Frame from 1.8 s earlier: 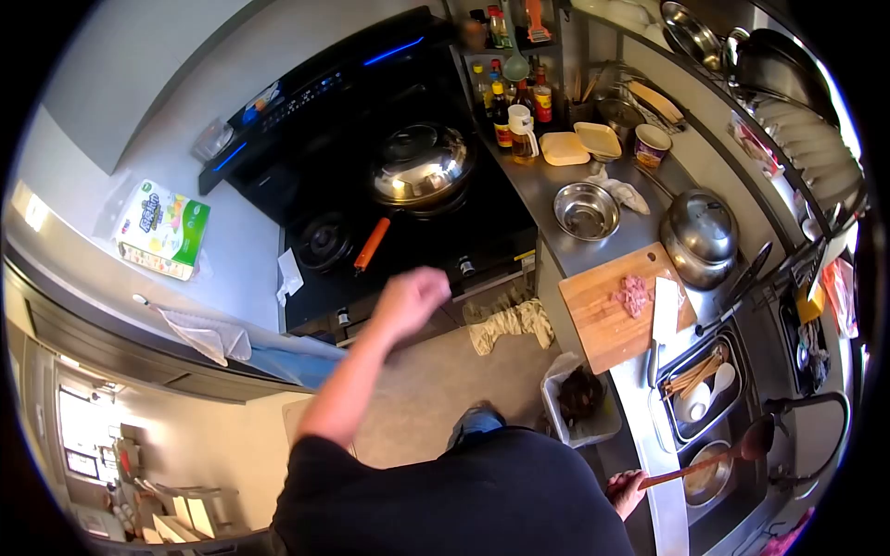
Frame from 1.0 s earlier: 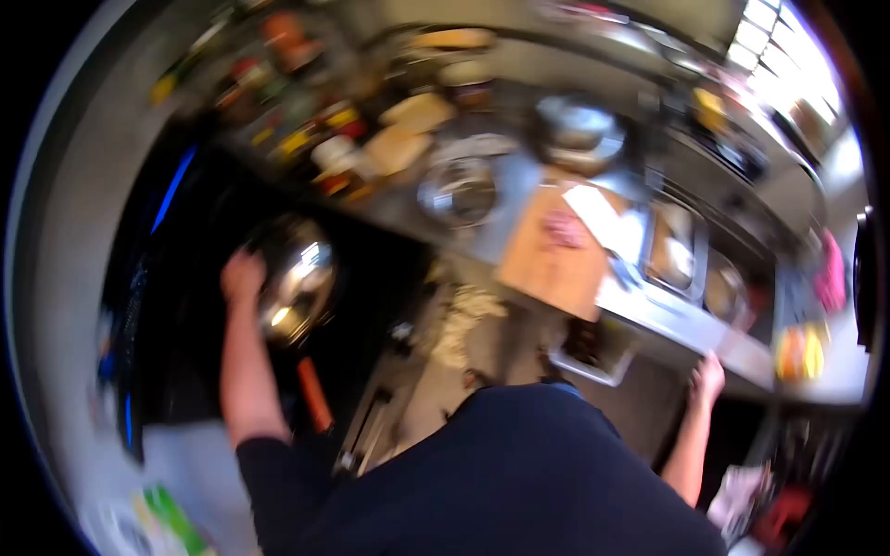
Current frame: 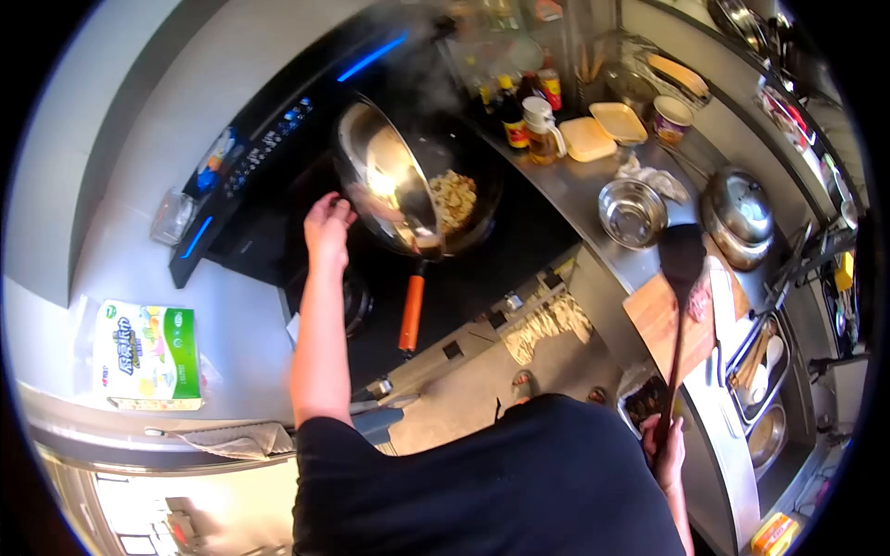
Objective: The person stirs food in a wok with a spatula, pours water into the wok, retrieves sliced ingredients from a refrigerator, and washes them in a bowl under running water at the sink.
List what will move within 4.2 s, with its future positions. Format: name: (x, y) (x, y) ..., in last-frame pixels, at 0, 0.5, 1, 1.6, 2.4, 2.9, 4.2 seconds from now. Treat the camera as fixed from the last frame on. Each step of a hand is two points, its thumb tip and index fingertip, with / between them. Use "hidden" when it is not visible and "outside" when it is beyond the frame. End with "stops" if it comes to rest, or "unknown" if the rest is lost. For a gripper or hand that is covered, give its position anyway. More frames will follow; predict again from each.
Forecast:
steel wok lid with glass center: (385, 178) (314, 260) (300, 306) (291, 319) (291, 312) stops
dark wooden spatula: (679, 313) (482, 190) (421, 199) (421, 178) (415, 169) (442, 198) (416, 174)
left hand: (344, 199)/(339, 192) (323, 280)/(312, 275) (319, 308)/(314, 303) (299, 328)/(299, 317) (298, 324)/(299, 308) stops
right hand: (683, 417)/(648, 429) (539, 209)/(527, 197) (452, 189)/(452, 188) (457, 171)/(448, 164) (441, 166)/(439, 161) (470, 166)/(470, 164) (463, 150)/(461, 145)

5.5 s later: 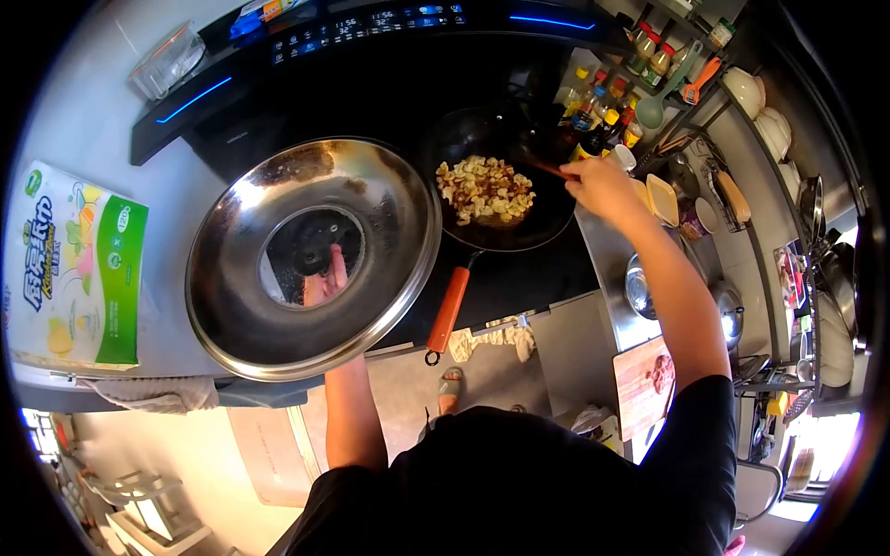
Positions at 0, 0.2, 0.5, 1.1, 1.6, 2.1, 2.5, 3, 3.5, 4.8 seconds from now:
dark wooden spatula: (542, 165) (543, 183) (544, 180) (515, 209) (526, 212) (570, 181) (546, 139) (518, 155) (561, 194) (555, 216)
right hand: (574, 183)/(568, 173) (600, 203)/(592, 194) (594, 198)/(586, 187) (569, 223)/(569, 221) (587, 219)/(583, 217) (617, 184)/(616, 172) (599, 137)/(598, 131) (579, 178)/(560, 163) (623, 210)/(616, 198) (605, 238)/(600, 228)

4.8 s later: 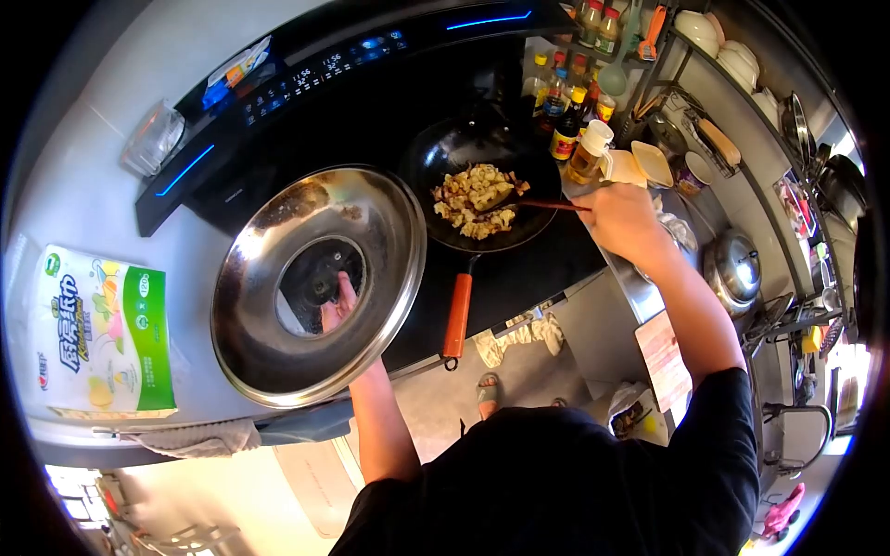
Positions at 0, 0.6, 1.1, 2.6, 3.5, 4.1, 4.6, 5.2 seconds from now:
steel wok lid with glass center: (320, 285) (316, 288) (311, 289) (319, 286) (497, 320) (429, 300) (574, 200) (559, 200)
dark wooden spatula: (534, 204) (512, 196) (525, 218) (571, 208) (715, 362) (718, 351) stops
small shiny steel bowl: (654, 253) (654, 253) (654, 253) (654, 253) (654, 253) (654, 253) (655, 253) (690, 316)
left hand: (323, 297)/(324, 278) (318, 298)/(320, 274) (309, 302)/(316, 275) (318, 299)/(329, 272) (373, 314)/(378, 281) (362, 326)/(363, 291) (441, 208)/(425, 185) (493, 148)/(499, 129)
right hand: (586, 214)/(581, 206) (563, 208)/(550, 194) (594, 233)/(578, 215) (607, 245)/(604, 229) (696, 413)/(679, 417) (688, 351)/(691, 349) (659, 272)/(651, 278) (688, 347)/(680, 345)

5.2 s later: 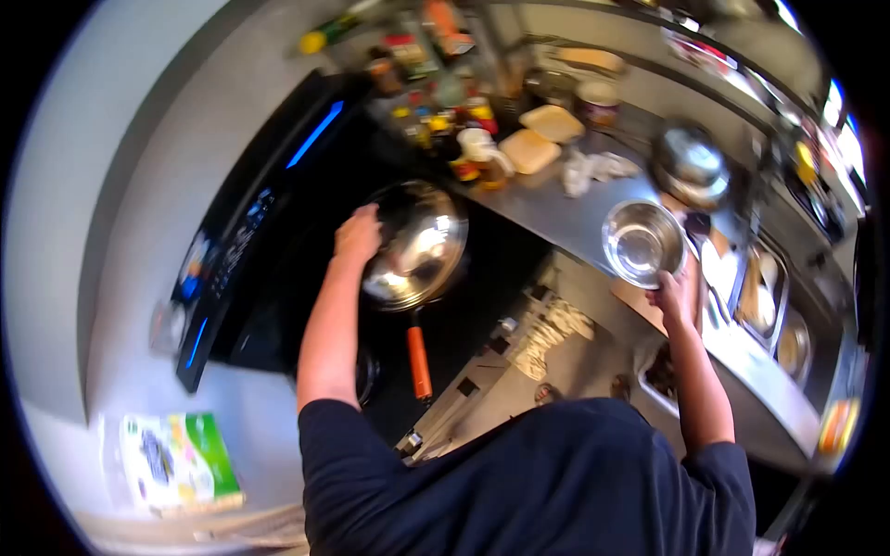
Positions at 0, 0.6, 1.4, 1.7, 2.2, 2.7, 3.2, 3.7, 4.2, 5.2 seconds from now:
small shiny steel bowl: (644, 243) (775, 351) (833, 370) (834, 368) (824, 360) (823, 359) (825, 357) (828, 358) (837, 363) (824, 358)
left hand: (375, 225)/(373, 207) (399, 231)/(393, 203) (830, 318)/(833, 308) (842, 305)/(847, 299) (801, 326)/(797, 316) (809, 346)/(811, 339) (818, 347)/(809, 347) (808, 346)/(803, 354) (807, 345)/(794, 338) (835, 316)/(839, 296)
right hand: (661, 273)/(654, 275) (771, 386)/(765, 384) (827, 394)/(822, 396) (828, 392)/(823, 393) (823, 373)/(819, 378) (822, 376)/(816, 382) (825, 375)/(822, 373) (837, 371)/(839, 363) (843, 359)/(847, 355) (820, 383)/(818, 379)

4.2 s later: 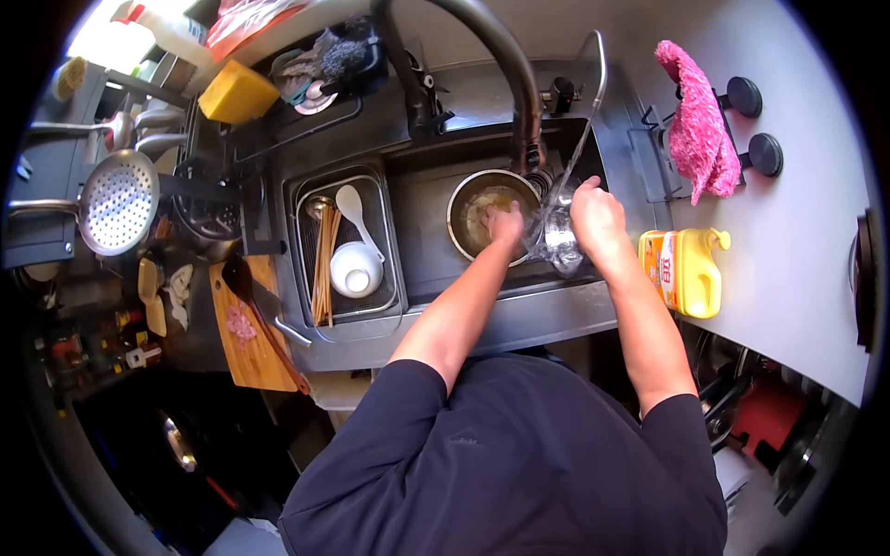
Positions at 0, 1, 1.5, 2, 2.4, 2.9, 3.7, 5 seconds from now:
small shiny steel bowl: (562, 229) (543, 216) (543, 214) (547, 212) (547, 232) (462, 277) (239, 340) (142, 421)
left hand: (514, 202)/(489, 207) (528, 142)/(514, 110) (548, 108)/(551, 90) (549, 105)/(547, 90) (531, 121)/(516, 106) (320, 414)/(315, 402) (155, 455)/(154, 462) (143, 464)/(149, 464)
right hand: (587, 197)/(600, 180) (571, 244)/(567, 234) (568, 242)/(565, 235) (571, 243)/(569, 235) (580, 257)/(575, 254) (515, 285)/(509, 290) (259, 347)/(268, 352) (135, 428)/(132, 422)

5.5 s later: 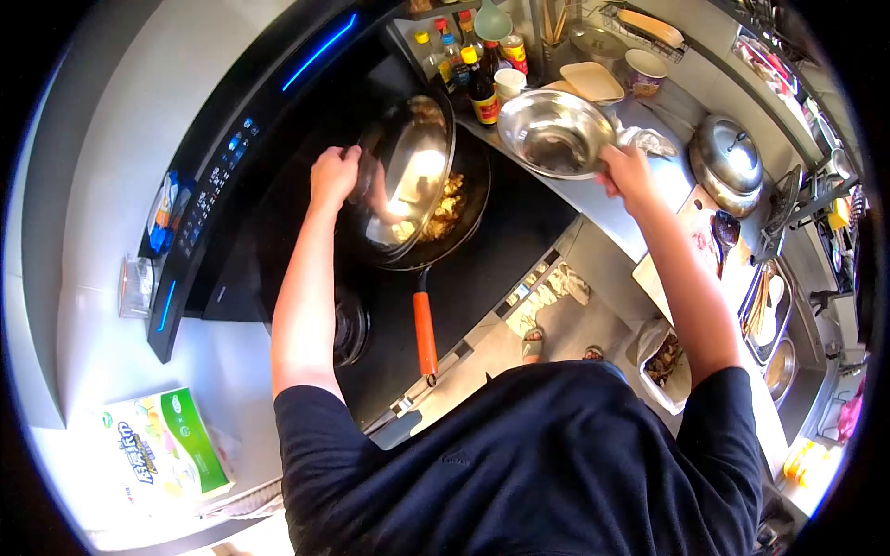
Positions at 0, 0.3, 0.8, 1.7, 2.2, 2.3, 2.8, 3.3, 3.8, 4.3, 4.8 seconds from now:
steel wok lid with glass center: (403, 178) (418, 195) (420, 196) (413, 199) (409, 201) (407, 201) (433, 204) (423, 192) stops
small shiny steel bowl: (556, 133) (650, 183) (669, 213) (661, 207) (646, 203) (635, 197) (605, 163) stops
left hand: (355, 147)/(344, 154) (393, 158)/(375, 156) (397, 159)/(378, 156) unknown
right hand: (603, 150)/(600, 166) (686, 212)/(679, 219) (696, 245)/(689, 242) (690, 236)/(685, 232) (671, 233)/(663, 240) (656, 226)/(649, 232) (628, 201)/(629, 202) (728, 336)/(732, 331) (714, 332)/(720, 323) (697, 260)/(712, 240) (676, 254)/(697, 232)

